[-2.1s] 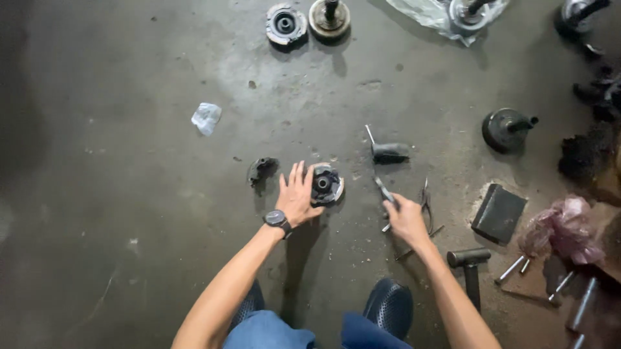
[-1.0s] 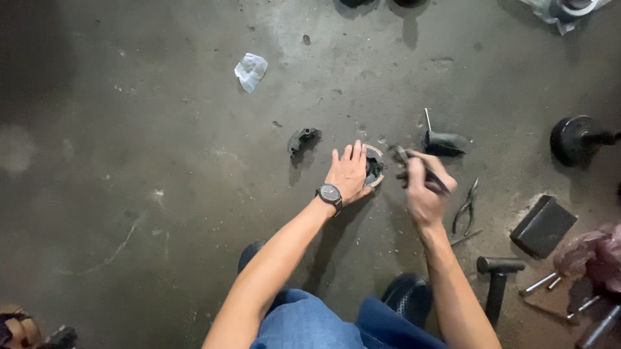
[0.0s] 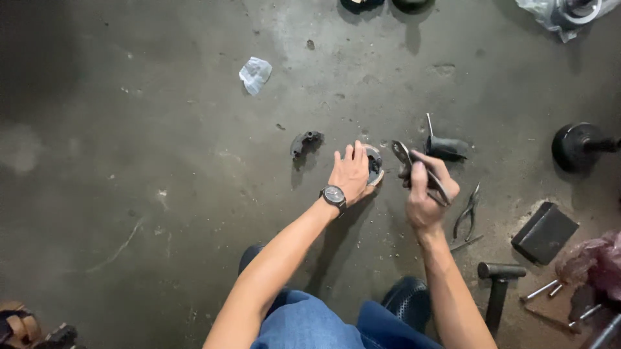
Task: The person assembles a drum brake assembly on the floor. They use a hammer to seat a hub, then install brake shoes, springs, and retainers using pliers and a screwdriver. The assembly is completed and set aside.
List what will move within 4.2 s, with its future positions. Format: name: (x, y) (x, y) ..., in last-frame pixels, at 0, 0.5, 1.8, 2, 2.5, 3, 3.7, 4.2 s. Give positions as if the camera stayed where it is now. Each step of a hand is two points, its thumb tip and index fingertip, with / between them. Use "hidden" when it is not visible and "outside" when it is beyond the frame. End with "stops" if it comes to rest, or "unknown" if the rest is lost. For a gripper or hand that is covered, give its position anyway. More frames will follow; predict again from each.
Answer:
round brake shoe assembly with dark hub: (364, 166) (366, 168) (428, 144) (478, 122) (539, 96) stops
steel cutting pliers: (417, 169) (427, 169) (409, 189) stops
dark curved brake shoe: (306, 144) (306, 144) (306, 144) (306, 144) (306, 144) (306, 144) (308, 153) (335, 175)
left hand: (371, 187)/(361, 147) (373, 201)/(365, 149) (370, 207)/(370, 176) (366, 225)/(370, 199) (368, 215)/(369, 197) (331, 182)/(330, 173) (301, 158)/(307, 150) (312, 178)/(329, 148)
right hand: (414, 160)/(409, 152) (428, 162)/(423, 154) (442, 161)/(433, 163) (486, 135)/(472, 139) (401, 166)/(403, 157) (417, 183)/(414, 177) (354, 205)/(352, 200) (337, 193)/(343, 170)

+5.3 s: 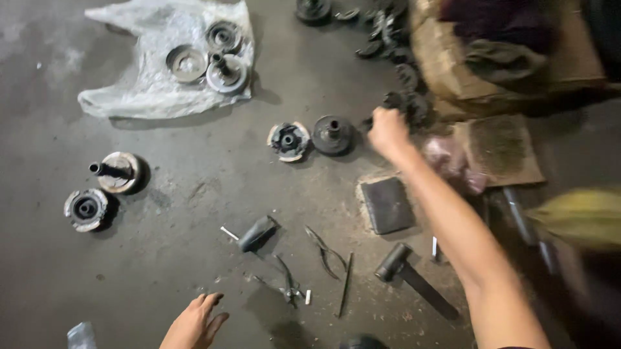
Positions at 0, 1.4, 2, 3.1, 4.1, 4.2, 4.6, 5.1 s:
steel cutting pliers: (285, 285) (285, 285) (285, 285) (285, 285) (277, 266) (316, 252) (358, 213) (358, 213)
dark curved brake shoe: (374, 123) (384, 114) stops
long-nose pliers: (325, 252) (317, 251) (347, 214) stops
metal T-shaped hammer: (410, 276) (410, 276) (395, 263) (305, 211) stops
dark metal cylinder tool with silver pin: (257, 234) (257, 234) (257, 234) (252, 241) (330, 214) stops
left hand: (225, 320)/(221, 296) outside (205, 339)/(200, 312) (236, 347)/(229, 333) (224, 312)/(214, 298) (210, 284)/(198, 277) (213, 283)/(203, 275) (183, 278)/(186, 272)
right hand: (379, 126)/(377, 121) (317, 255)/(327, 245) (388, 258)/(403, 240) (254, 245)/(242, 235) (283, 276)/(288, 272) (299, 254)/(307, 257) (347, 258)/(333, 247) (347, 286)/(339, 279)

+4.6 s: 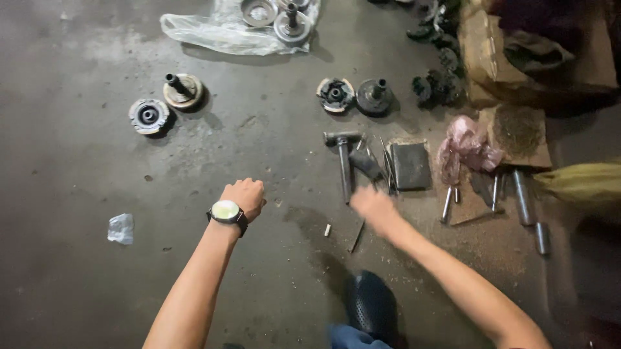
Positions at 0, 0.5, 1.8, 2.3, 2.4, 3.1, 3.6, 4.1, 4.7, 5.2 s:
thin dark metal rod: (357, 236) (356, 243) (388, 175) (388, 175) (388, 175) hidden hidden hidden hidden hidden
left hand: (262, 202)/(255, 195) (235, 196)/(237, 194) (283, 196)/(281, 193) (291, 224)/(289, 219) (296, 232)/(301, 227) (259, 201)/(262, 190) (262, 194)/(265, 195) (269, 222)/(270, 221) (248, 151)/(246, 152) (246, 186)/(242, 186)
right hand: (372, 212)/(361, 200) (366, 241)/(359, 234) (369, 250)/(364, 246) (369, 245)/(365, 242) (360, 243)/(357, 240) (335, 44)/(338, 19) (332, 45)/(334, 23) (348, 7)/outside (341, 24)/(340, 19) (253, 82)/(251, 78)

